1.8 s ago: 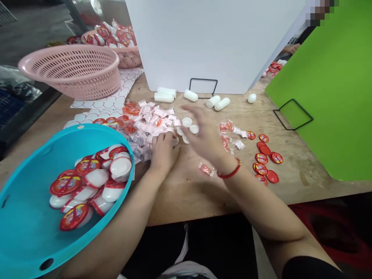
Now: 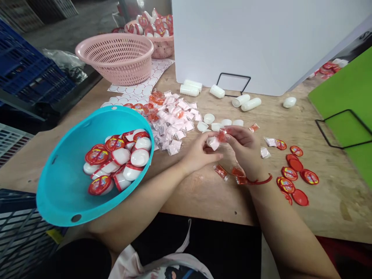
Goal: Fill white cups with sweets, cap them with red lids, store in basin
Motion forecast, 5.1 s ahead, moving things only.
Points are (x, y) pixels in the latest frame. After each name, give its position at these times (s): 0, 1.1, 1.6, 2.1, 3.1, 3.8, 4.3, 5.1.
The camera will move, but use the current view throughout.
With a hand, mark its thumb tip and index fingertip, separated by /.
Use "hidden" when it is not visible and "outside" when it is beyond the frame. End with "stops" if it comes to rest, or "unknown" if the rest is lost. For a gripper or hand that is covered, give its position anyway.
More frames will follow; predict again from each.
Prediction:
white plastic cup: (210, 143) (211, 144) (212, 144) (210, 143) (213, 155) (219, 147) (212, 144) (210, 141)
red lid: (280, 144) (280, 144) (280, 144) (261, 146) (212, 150) (219, 141) (217, 140) (218, 138)
red sweet packet: (222, 136) (218, 142) (213, 143) (213, 142) hidden hidden hidden hidden
left hand: (224, 153)/(220, 136) (222, 143)/(222, 138) (220, 147)/(218, 137) (219, 146)/(214, 133) (215, 157)/(216, 140) (222, 142)/(220, 137) (217, 140)/(214, 138) (215, 141)/(214, 136)
right hand: (226, 135)/(227, 128) (219, 141)/(220, 138) (252, 130)/(255, 125) unknown

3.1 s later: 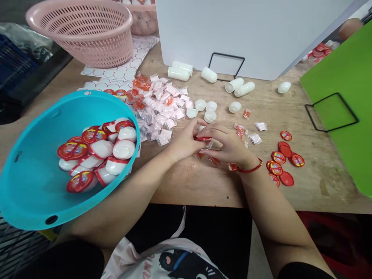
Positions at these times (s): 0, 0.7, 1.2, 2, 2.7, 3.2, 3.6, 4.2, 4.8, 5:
white plastic cup: (205, 143) (211, 134) (204, 131) (202, 129) (204, 129) (206, 128) (202, 130) (203, 139) stops
red lid: (204, 138) (211, 128) (208, 126) (209, 124) (206, 125) (208, 124) (205, 127) (204, 135) stops
left hand: (208, 145)/(208, 128) (214, 129)/(212, 124) (209, 127)/(206, 125) (207, 128)/(205, 124) (208, 131)/(206, 123) (211, 132)/(207, 123) (207, 129)/(205, 123) (203, 139)/(206, 123) (209, 140)/(208, 126) (206, 139)/(208, 125)
right hand: (201, 152)/(196, 139) (203, 138)/(203, 125) (215, 128)/(206, 124) (206, 133)/(203, 119) (204, 135)/(202, 120) (206, 133)/(202, 120) (200, 138)/(202, 121) (202, 141)/(195, 131) stops

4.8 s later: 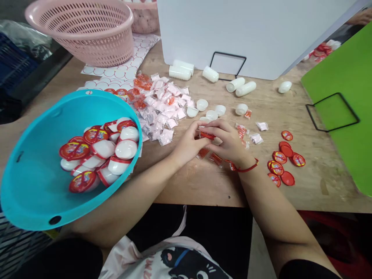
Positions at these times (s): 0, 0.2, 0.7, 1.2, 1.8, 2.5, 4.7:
white plastic cup: (205, 139) (204, 139) (209, 137) (211, 136) (210, 135) (215, 131) hidden
red lid: (206, 135) (205, 135) (209, 132) (213, 129) (212, 129) (217, 124) hidden
left hand: (211, 140)/(210, 126) (207, 139)/(209, 125) (214, 139)/(213, 124) (215, 132)/(211, 122) (216, 130)/(211, 123) (217, 133)/(217, 119) (82, 168)/(97, 145)
right hand: (203, 142)/(198, 130) (202, 143)/(198, 130) (205, 140)/(201, 129) (208, 145)/(205, 126) (204, 145)/(203, 123) (210, 139)/(212, 128) unknown

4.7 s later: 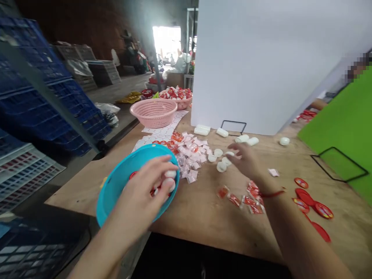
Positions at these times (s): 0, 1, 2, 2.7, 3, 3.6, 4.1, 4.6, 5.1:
white plastic cup: (221, 167) (229, 167) (230, 164) (229, 167) (233, 169) (230, 171) (230, 173) (227, 173) (232, 169)
red lid: hidden hidden hidden hidden hidden (270, 188) (250, 175) (229, 173) (233, 170)
red and pale pink sweet packets: hidden (269, 176) (233, 157) (226, 166) (230, 169) (228, 171) (229, 172) hidden hidden
left hand: (170, 184)/(176, 173) (230, 170)/(232, 167) (231, 161)/(231, 161) (233, 165)/(227, 162) (236, 168)/(231, 167) (232, 169)/(231, 166) (233, 175)/(234, 162) (229, 175)/(230, 164) (236, 176)/(236, 162)

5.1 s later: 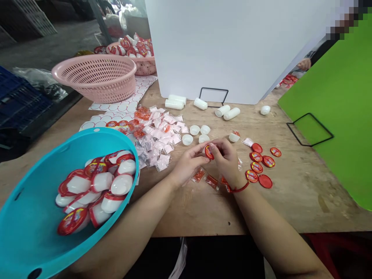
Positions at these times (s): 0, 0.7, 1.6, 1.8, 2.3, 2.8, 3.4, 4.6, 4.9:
white plastic cup: (208, 154) (211, 157) (211, 153) (214, 153) (213, 154) (210, 155) (208, 150) (100, 168) (100, 168)
red lid: (209, 152) (212, 150) (212, 146) (215, 147) (213, 148) (210, 149) (210, 145) (100, 162) (100, 162)
left hand: (212, 161)/(214, 142) (212, 152)/(208, 141) (213, 153)/(208, 146) (214, 157)/(211, 147) (210, 152)/(206, 151) (219, 160)/(206, 154) (209, 149)/(204, 148) (197, 150)/(196, 145) (198, 146)/(195, 138)
right hand: (211, 145)/(209, 145) (202, 163)/(206, 153) (207, 160)/(210, 156) (214, 158)/(211, 157) (214, 161)/(207, 157) (210, 164)/(209, 159) (209, 158)/(212, 153) (179, 155)/(180, 144) (199, 174)/(203, 171)

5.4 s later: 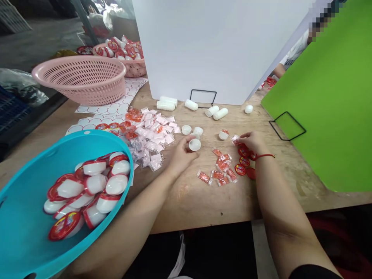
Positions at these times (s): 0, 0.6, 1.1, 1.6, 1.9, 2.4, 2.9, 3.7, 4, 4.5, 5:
white plastic cup: (195, 145) (199, 150) (199, 150) (198, 152) (196, 151) (191, 154) (192, 156) (197, 146) (196, 146) (198, 146) (164, 165)
red lid: hidden hidden (247, 155) (244, 151) (231, 141) (189, 150) (192, 147) (198, 142) (196, 141) (195, 141) (163, 157)
red sweet packet: (239, 142) (202, 148) (201, 149) (199, 152) (196, 151) hidden hidden hidden hidden hidden hidden
pale pink sweet packet: (235, 139) (201, 145) (201, 149) (199, 149) (194, 149) hidden hidden hidden hidden hidden hidden
left hand: (201, 153)/(196, 138) (210, 155)/(206, 142) (205, 154)/(204, 145) (204, 152)/(202, 147) (203, 152)/(200, 146) (197, 155)/(195, 147) (196, 154)/(197, 146) (198, 146)/(196, 137) (200, 146)/(196, 137) (196, 145)/(191, 145) (189, 141)/(184, 131)
right hand: (236, 141)/(240, 139) (205, 145)/(208, 146) (201, 146)/(200, 151) (240, 151)/(248, 147) (228, 148)/(232, 139) (195, 151)/(184, 149) (198, 155)/(186, 151) (196, 153)/(193, 139) (194, 153)/(192, 140) (197, 151)/(194, 141) (156, 176)/(150, 157)

